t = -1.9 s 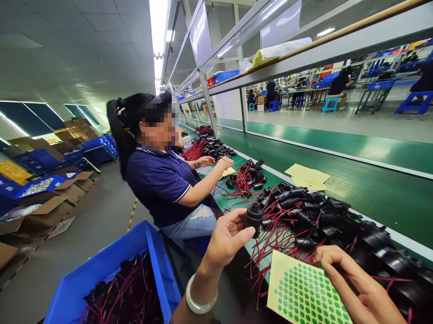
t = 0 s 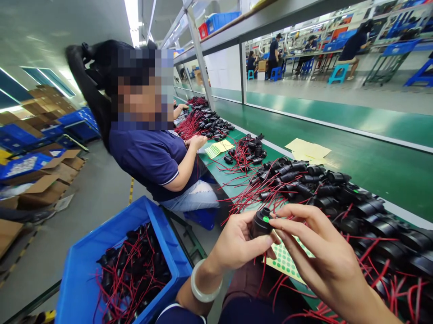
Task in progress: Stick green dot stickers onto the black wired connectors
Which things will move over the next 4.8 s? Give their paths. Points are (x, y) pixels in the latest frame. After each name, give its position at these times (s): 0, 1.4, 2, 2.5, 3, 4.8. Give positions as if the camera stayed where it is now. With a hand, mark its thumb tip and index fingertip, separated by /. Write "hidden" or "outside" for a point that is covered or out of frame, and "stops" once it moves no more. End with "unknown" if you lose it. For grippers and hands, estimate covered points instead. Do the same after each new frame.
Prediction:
yellow sheet of green dot stickers: (290, 258) (290, 258) (302, 255) (300, 248) (307, 247) (307, 247)
black connector with red wires: (263, 221) (264, 231) (254, 225) (251, 168) (280, 162) hidden
green dot sticker: (266, 219) (270, 230) (255, 223) hidden hidden hidden
left hand: (278, 242)/(277, 233) (281, 249)/(283, 234) (270, 241)/(271, 223) (259, 172)/(254, 166) (284, 163)/(283, 158) unknown
right hand: (281, 234)/(270, 223) (286, 243)/(276, 233) (291, 244)/(279, 231) (320, 255)/(314, 245) unknown

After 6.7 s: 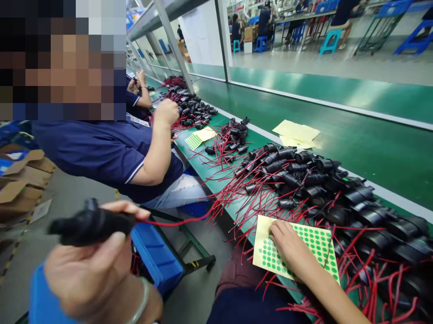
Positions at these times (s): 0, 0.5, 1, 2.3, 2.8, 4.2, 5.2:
yellow sheet of green dot stickers: (296, 251) (296, 254) (292, 260) (292, 260) (292, 260) (296, 254) (294, 254)
black connector with red wires: (93, 226) (179, 270) (229, 273) (244, 293) (240, 292) (240, 258) (242, 258)
left hand: (134, 224)/(128, 204) (186, 280)/(191, 257) (241, 294)/(242, 273) outside/(249, 312) outside/(252, 315) (256, 260)/(253, 257) (263, 267)/(254, 265)
right hand: (274, 234)/(269, 237) (272, 234)/(270, 239) (271, 261)/(271, 265) (264, 317)/(250, 314) (271, 321)/(250, 314) (270, 256)/(266, 257) (266, 268)/(264, 266)

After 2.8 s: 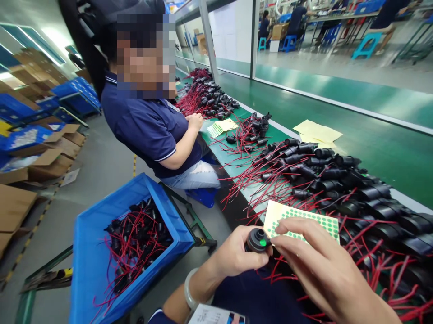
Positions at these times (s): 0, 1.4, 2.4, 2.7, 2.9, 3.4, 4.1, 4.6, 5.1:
yellow sheet of green dot stickers: (302, 229) (304, 233) (303, 230) (304, 230) (303, 230) (309, 229) (311, 232) (312, 232) (300, 232)
black connector with red wires: (258, 240) (251, 230) (255, 227) (257, 229) (258, 229) (262, 225) (263, 224) (266, 227) (267, 228)
left hand: (272, 264)/(267, 256) (266, 233)/(262, 232) (274, 236)/(265, 234) (275, 238)/(265, 231) (276, 238)/(266, 232) (282, 234)/(274, 230) (281, 232)/(273, 227) (281, 232)/(276, 229) (282, 247)/(275, 240)
right hand: (287, 252)/(271, 244) (279, 231)/(276, 232) (276, 238)/(273, 236) (279, 240)/(276, 235) (281, 242)/(276, 237) (286, 241)/(281, 237) (289, 241)/(282, 233) (289, 237)/(286, 237) (291, 240)/(286, 244)

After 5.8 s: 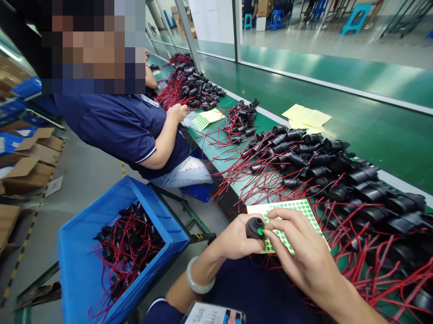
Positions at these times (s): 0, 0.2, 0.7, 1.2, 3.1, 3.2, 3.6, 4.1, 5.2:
yellow sheet of green dot stickers: (288, 225) (288, 225) (288, 225) (288, 225) hidden (271, 225) (274, 231) (281, 230) (285, 230)
black connector with red wires: (255, 229) (256, 229) (263, 236) (259, 233) (289, 125) (289, 127) hidden hidden hidden
left hand: (265, 246)/(260, 239) (268, 251)/(261, 238) (274, 259)/(270, 248) (268, 260)/(262, 254) (290, 130)/(292, 121) (290, 133)/(292, 121) (256, 204)/(252, 204) (267, 237)/(267, 229) (273, 235)/(274, 226)
right hand: (272, 235)/(266, 233) (274, 240)/(266, 236) (270, 245)/(261, 239) (273, 241)/(268, 238) unknown

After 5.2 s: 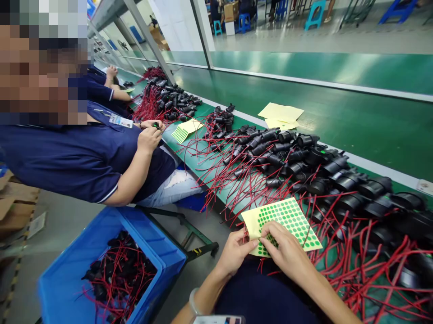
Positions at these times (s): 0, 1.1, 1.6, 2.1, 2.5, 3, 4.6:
yellow sheet of green dot stickers: (281, 228) (270, 223) stops
black connector with red wires: hidden hidden (221, 130) (207, 170) (237, 223) (238, 238) (212, 155)
left hand: (261, 242)/(263, 232) (231, 133)/(229, 131) (225, 132)/(223, 129) (229, 173)/(219, 161) (254, 247)/(249, 223) (248, 263)/(257, 242) (228, 161)/(214, 154)

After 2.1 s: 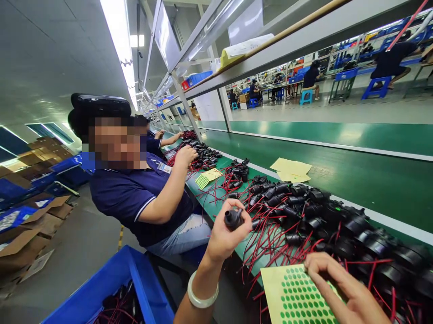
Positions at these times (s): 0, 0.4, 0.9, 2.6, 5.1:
black connector with red wires: (233, 219) (262, 277) (264, 295) (235, 204) hidden
left hand: (252, 223)/(243, 212) (281, 310)/(273, 278) outside/(283, 301) (248, 211)/(237, 204) (241, 164)/(238, 161)
right hand: (313, 273)/(312, 281) (288, 307)/(279, 312) (284, 311)/(275, 320) (311, 297)/(305, 284) unknown

